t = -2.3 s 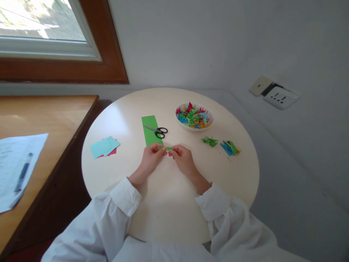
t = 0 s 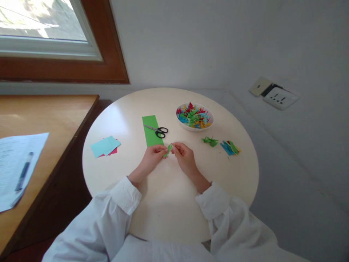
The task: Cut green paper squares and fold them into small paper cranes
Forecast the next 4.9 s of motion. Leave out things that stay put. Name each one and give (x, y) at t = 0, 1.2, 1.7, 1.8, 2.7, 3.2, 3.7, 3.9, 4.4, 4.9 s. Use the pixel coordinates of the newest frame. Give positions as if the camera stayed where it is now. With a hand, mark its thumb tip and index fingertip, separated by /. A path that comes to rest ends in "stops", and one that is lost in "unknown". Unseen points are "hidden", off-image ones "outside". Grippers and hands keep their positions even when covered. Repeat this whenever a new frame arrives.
right hand: (172, 148)/(171, 147) (168, 155)/(164, 151) (168, 155)/(166, 151) (168, 155)/(166, 151) (169, 155)/(168, 153) (169, 156)/(169, 153) (168, 155)/(168, 152) stops

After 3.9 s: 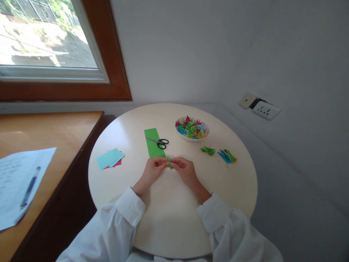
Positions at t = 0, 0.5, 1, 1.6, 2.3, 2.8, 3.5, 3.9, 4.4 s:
right hand: (170, 164)/(170, 162) (171, 163)/(170, 164) (170, 163)/(170, 164) (171, 162)/(171, 163) (169, 164)/(170, 164) (167, 164)/(169, 165) (168, 165)/(168, 169) stops

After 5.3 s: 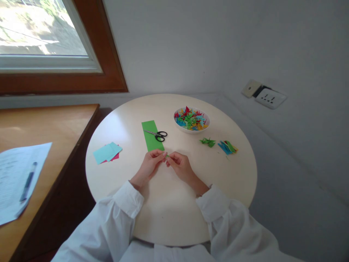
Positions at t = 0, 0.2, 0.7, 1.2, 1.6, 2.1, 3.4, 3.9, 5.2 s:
left hand: (167, 154)/(166, 158) (167, 153)/(166, 157) (166, 152)/(166, 154) (171, 156)/(170, 151) (171, 158)/(170, 153) (171, 157)/(169, 152) (169, 156)/(166, 156) (170, 156)/(167, 150) (169, 155)/(167, 155)
right hand: (166, 158)/(167, 163) (166, 158)/(167, 163) (167, 157)/(168, 159) (171, 155)/(172, 155) (172, 157)/(168, 155) (172, 155)/(168, 154) (169, 156)/(169, 156) (168, 158)/(169, 158) (167, 158)/(166, 161)

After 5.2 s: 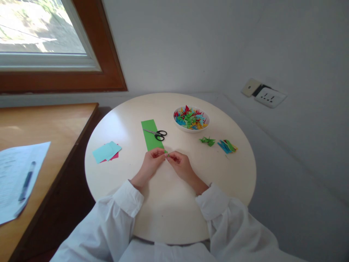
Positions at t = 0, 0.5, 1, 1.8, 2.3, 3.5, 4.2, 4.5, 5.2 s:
left hand: (169, 154)/(167, 154) (168, 152)/(166, 153) (168, 154)/(167, 155) (171, 155)/(169, 156) (168, 152)/(163, 163) (165, 151)/(161, 161) (164, 149)/(162, 160) (170, 155)/(165, 154) (168, 155)/(167, 156)
right hand: (166, 157)/(166, 160) (168, 157)/(167, 158) (170, 155)/(171, 160) (170, 154)/(174, 164) (170, 154)/(175, 164) (173, 150)/(170, 158) (168, 156)/(167, 157) stops

